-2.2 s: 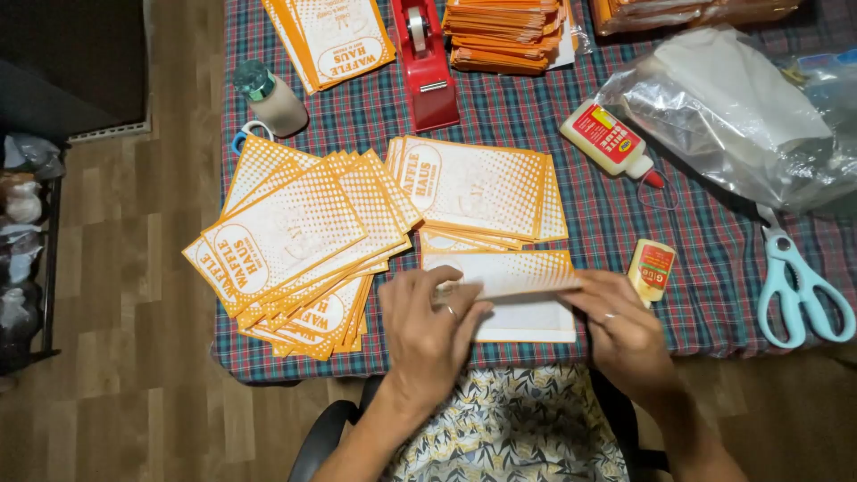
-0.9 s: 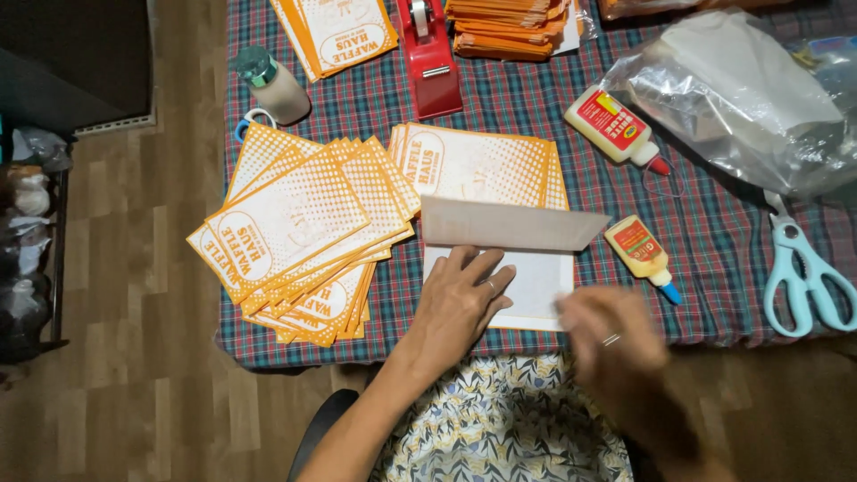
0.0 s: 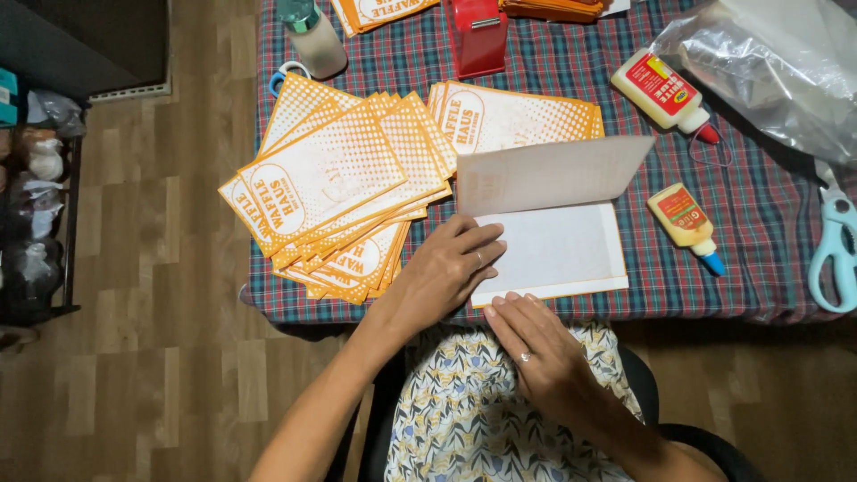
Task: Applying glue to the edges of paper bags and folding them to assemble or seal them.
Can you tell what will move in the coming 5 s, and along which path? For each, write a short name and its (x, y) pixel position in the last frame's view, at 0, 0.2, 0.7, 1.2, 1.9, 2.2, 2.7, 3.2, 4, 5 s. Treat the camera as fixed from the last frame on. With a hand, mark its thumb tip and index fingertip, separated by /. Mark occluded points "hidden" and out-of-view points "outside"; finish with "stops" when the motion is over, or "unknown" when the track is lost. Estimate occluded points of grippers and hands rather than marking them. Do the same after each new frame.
left hand: (500, 268)/(503, 248) (491, 277)/(501, 246) (483, 279)/(494, 270) (490, 292)/(497, 272) (489, 303)/(499, 265) (491, 305)/(501, 265) (492, 303)/(500, 250) (490, 305)/(502, 209) (493, 298)/(500, 214) (495, 314)/(506, 214)
right hand: (517, 333)/(490, 314) (509, 328)/(493, 302) (513, 329)/(493, 304) (532, 334)/(493, 306) (564, 343)/(521, 304) (558, 325)/(552, 300) (576, 327)/(574, 301) (578, 328)/(578, 304) (512, 356)/(495, 300) (602, 331)/(645, 278)

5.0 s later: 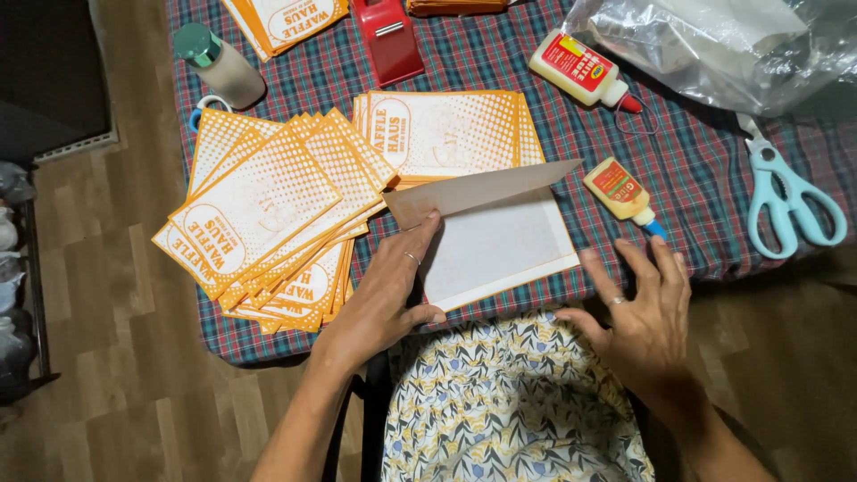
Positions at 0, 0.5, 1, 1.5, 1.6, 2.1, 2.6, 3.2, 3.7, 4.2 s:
left hand: (447, 319)/(436, 219) (419, 277)/(444, 259) (428, 287)/(437, 264) (444, 300)/(440, 266) (445, 305)/(440, 260) (441, 298)/(441, 255) (446, 299)/(438, 256) (449, 301)/(440, 252) (436, 300)/(485, 294) (437, 298)/(485, 297)
right hand: (557, 317)/(586, 258) (534, 302)/(518, 305) (469, 334)/(462, 304) (478, 325)/(461, 305) (472, 326)/(460, 305) (448, 341)/(432, 316) (513, 333)/(513, 294) (536, 317)/(540, 281) (512, 348)/(491, 291) (565, 318)/(592, 263)

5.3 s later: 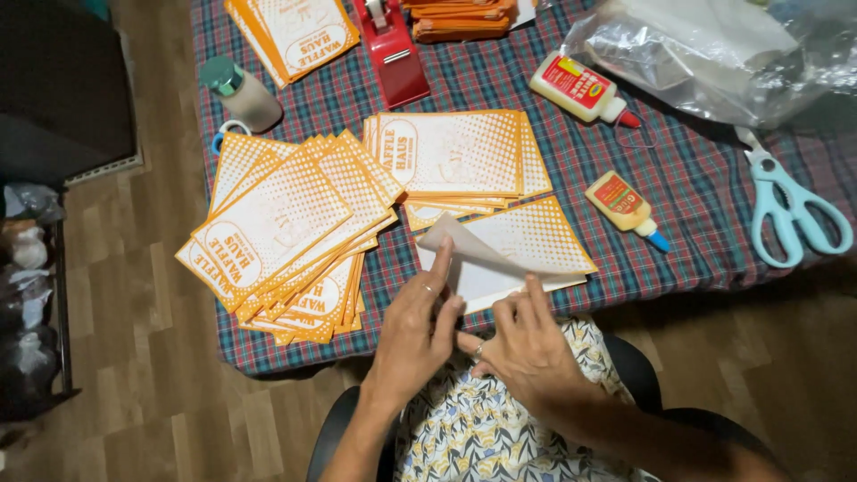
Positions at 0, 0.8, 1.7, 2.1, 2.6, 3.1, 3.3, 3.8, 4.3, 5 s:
small yellow glue bottle with blue cap: (623, 206) (632, 205) (601, 187) (611, 214) (651, 243) (592, 273) (529, 290) (598, 242) (638, 200) (638, 200)
orange and white Waffle Haus paper bag: (505, 254) (500, 254) (494, 233) (491, 233) (495, 238) (490, 240) (488, 243) (484, 251) (493, 257) (493, 255)
left hand: (457, 296)/(446, 243) (542, 266)/(518, 249) (547, 274)/(517, 206) (556, 283)/(520, 210) (564, 296)/(522, 211) (515, 256)/(520, 220) (503, 245)/(520, 227) (509, 271)/(523, 260) (459, 333)/(461, 313) (455, 318)/(458, 303)
right hand: (474, 373)/(456, 321) (607, 233)/(636, 191) (592, 189)/(608, 171) (603, 220)/(618, 201) (647, 252)/(659, 231) (583, 278)/(593, 259) (526, 295)/(532, 278) (613, 230)/(629, 199) (597, 271)/(585, 266) (577, 287)/(564, 273)

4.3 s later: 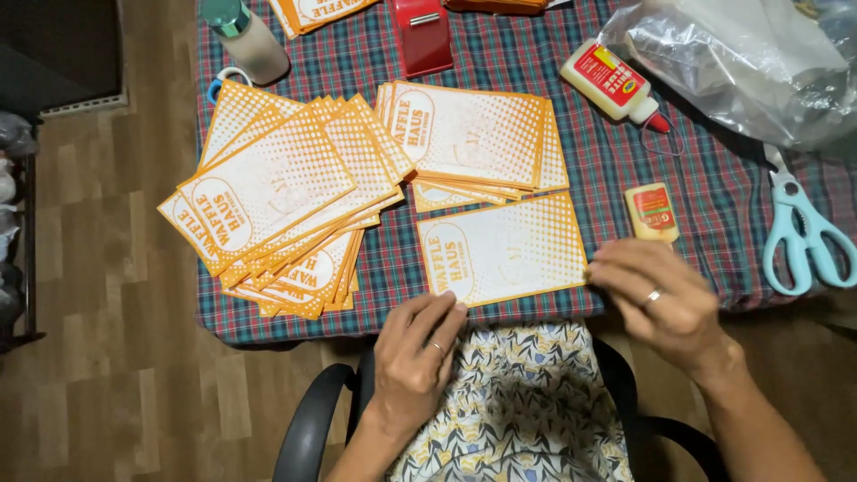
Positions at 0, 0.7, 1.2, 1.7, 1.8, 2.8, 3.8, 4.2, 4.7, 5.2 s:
small yellow glue bottle with blue cap: (652, 217) (652, 217) (652, 217) (652, 217) (652, 217) (652, 217) (652, 217) (652, 217) (652, 217) (706, 200)
orange and white Waffle Haus paper bag: (502, 250) (501, 249) (504, 250) (500, 252) (501, 253) (498, 253) (297, 183) stops
orange and white Waffle Haus paper bag: (467, 135) (467, 135) (467, 135) (467, 135) (467, 135) (467, 135) (497, 247) (496, 242) (501, 249) (494, 249)
left hand: (455, 325)/(461, 305) (451, 308)/(457, 293) (450, 312)/(458, 291) (458, 306)/(456, 292) (473, 294)/(460, 291) (541, 319)/(494, 234) (495, 285)/(496, 283) (503, 285)/(485, 283) (534, 281)/(556, 273) (543, 259)/(519, 265)
right hand: (604, 277)/(593, 271) (581, 291)/(571, 275) (572, 256)/(560, 231) (568, 279)/(554, 195) (567, 279)/(554, 196) (540, 224)/(554, 174) (562, 294)/(541, 268) (625, 262)/(595, 267) (635, 224)/(625, 205) (679, 212)/(716, 191)

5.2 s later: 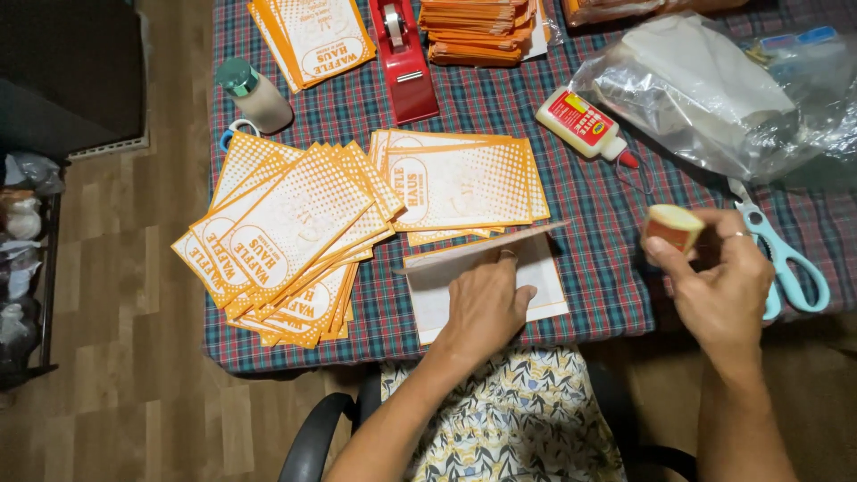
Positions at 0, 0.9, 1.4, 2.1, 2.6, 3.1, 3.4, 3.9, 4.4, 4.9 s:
small yellow glue bottle with blue cap: (671, 233) (587, 219) (615, 291) (457, 341) (603, 261) (604, 253) stops
orange and white Waffle Haus paper bag: (485, 278) (484, 265) (483, 267) (491, 263) (494, 284) (486, 280) (488, 279) (490, 281) (497, 282) (315, 280)
orange and white Waffle Haus paper bag: (459, 186) (459, 186) (459, 186) (459, 186) (459, 186) (459, 186) (459, 186) (459, 186) (456, 187) (487, 234)
left hand: (531, 288)/(508, 294) (544, 304)/(520, 230) (545, 304)/(523, 233) (507, 263)/(525, 248) (515, 377)/(536, 397) (447, 340)/(460, 323) (449, 345)/(461, 322) (485, 275)/(469, 240) (549, 353)/(506, 263) (268, 329)/(274, 265)
right hand: (655, 242)/(688, 223) (579, 225)/(597, 206) (605, 301)/(621, 276) (451, 343)/(459, 319) (610, 255)/(615, 217) (572, 319)/(554, 307) (562, 313)/(552, 299) (546, 310)/(531, 242) (501, 235)/(485, 192) (571, 254)/(525, 245)

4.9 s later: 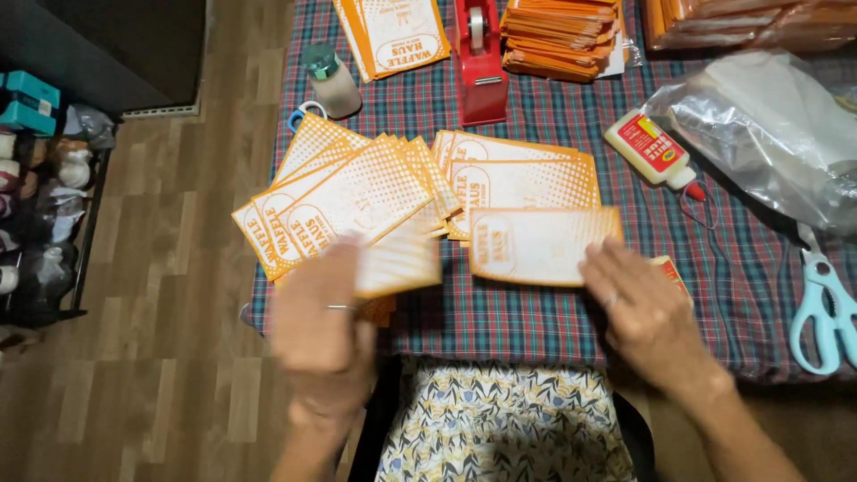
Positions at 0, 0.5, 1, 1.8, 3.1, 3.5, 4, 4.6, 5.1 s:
small yellow glue bottle with blue cap: (671, 277) (671, 277) (671, 277) (664, 287) (661, 302) (641, 328) (512, 338) (661, 290) (666, 288)
orange and white Waffle Haus paper bag: (375, 268) (360, 205) stops
orange and white Waffle Haus paper bag: (545, 246) (531, 288) (533, 284) (530, 284) (530, 273) (531, 284) (532, 271) (533, 293) (531, 291)
left hand: (332, 310)/(348, 249) (527, 336)/(511, 302) (532, 327)/(521, 322) (556, 310)/(541, 336) (579, 316)/(571, 249) (570, 296)/(553, 285) (557, 273)/(572, 261) (566, 394)/(559, 393) (479, 338)/(498, 327)
right hand: (626, 278)/(581, 263) (605, 325)/(598, 292) (659, 325)/(641, 322) (660, 306)/(685, 259) (650, 311)/(660, 291) (630, 337)/(642, 317) (498, 342)/(504, 319) (657, 287)/(675, 243) (603, 351)/(592, 331)

